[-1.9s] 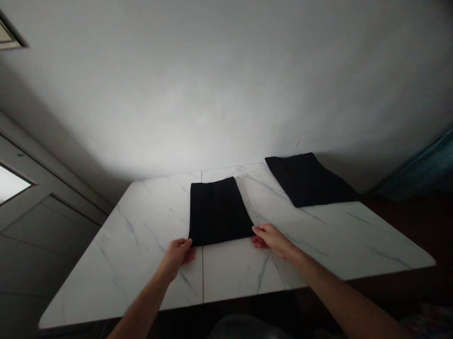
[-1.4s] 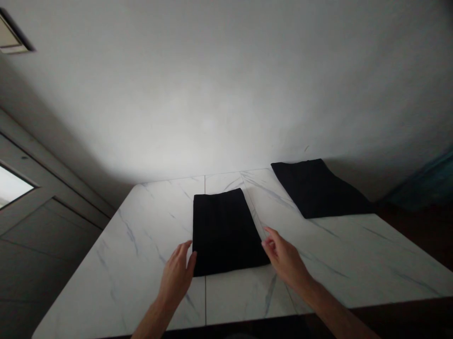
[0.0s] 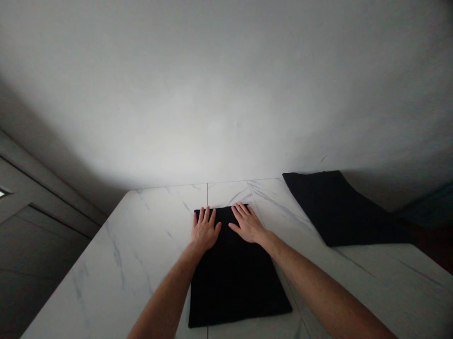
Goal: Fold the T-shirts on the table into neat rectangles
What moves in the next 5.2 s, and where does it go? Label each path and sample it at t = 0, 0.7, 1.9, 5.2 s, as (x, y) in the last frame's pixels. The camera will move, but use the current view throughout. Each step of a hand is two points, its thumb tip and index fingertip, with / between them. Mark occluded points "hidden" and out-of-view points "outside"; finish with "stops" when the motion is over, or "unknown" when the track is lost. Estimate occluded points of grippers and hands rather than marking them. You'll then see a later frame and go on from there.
left hand: (220, 222)/(215, 209) (217, 219)/(214, 208) (197, 320)/(194, 312) (191, 313)/(186, 314)
right hand: (229, 222)/(232, 206) (229, 223)/(232, 207) (288, 303)/(283, 295) (253, 208)/(254, 203)

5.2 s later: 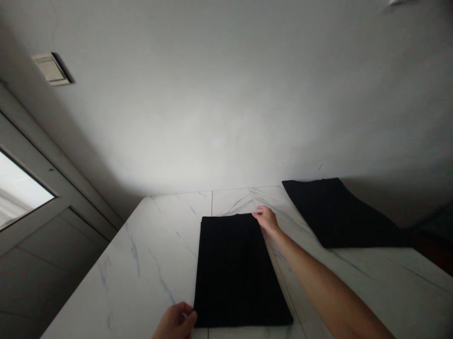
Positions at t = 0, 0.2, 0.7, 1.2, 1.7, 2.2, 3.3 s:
black T-shirt: (236, 270) (236, 270) (236, 270) (234, 269) (235, 268) (249, 251) (332, 217)
left hand: (196, 300)/(191, 303) (209, 245)/(209, 231) (222, 234)/(221, 221) (205, 225)/(199, 227) (213, 225)/(208, 228) (234, 222)/(233, 217) (295, 185)/(294, 182)
right hand: (254, 213)/(255, 208) (238, 225)/(234, 214) (236, 234)/(240, 217) (248, 223)/(255, 221) (247, 220)/(250, 221) (277, 216)/(274, 213) (344, 188)/(342, 189)

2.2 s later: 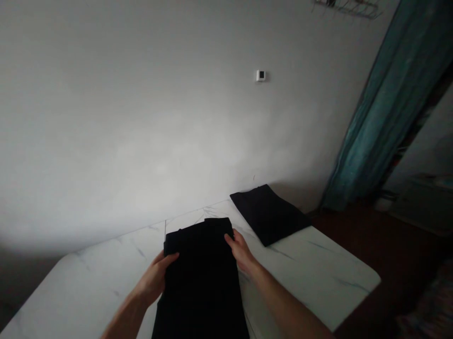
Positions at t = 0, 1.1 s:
black T-shirt: (200, 281) (270, 219)
left hand: (183, 253)/(183, 248) (241, 197)/(240, 195)
right hand: (224, 233)/(222, 230) (272, 193)/(272, 193)

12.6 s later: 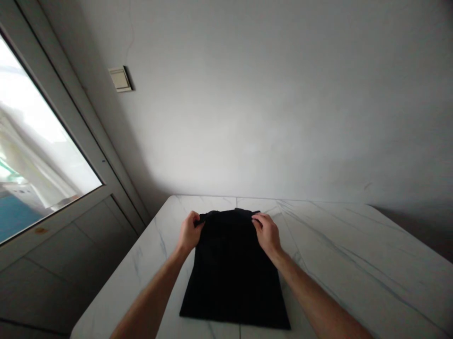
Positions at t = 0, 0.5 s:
black T-shirt: (231, 268) (231, 324)
left hand: (204, 223)/(199, 222) outside
right hand: (254, 220)/(251, 218) outside

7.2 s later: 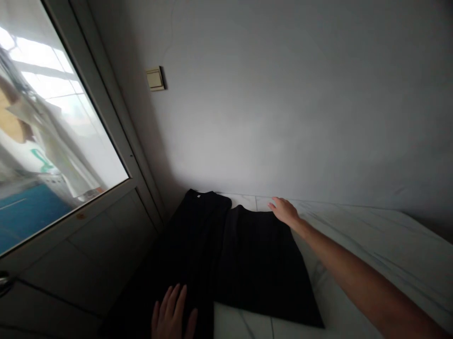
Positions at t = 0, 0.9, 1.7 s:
black T-shirt: (263, 264) (262, 258) (274, 302)
right hand: (268, 204)/(269, 201) (285, 222)/(285, 219) (285, 229)/(282, 233)

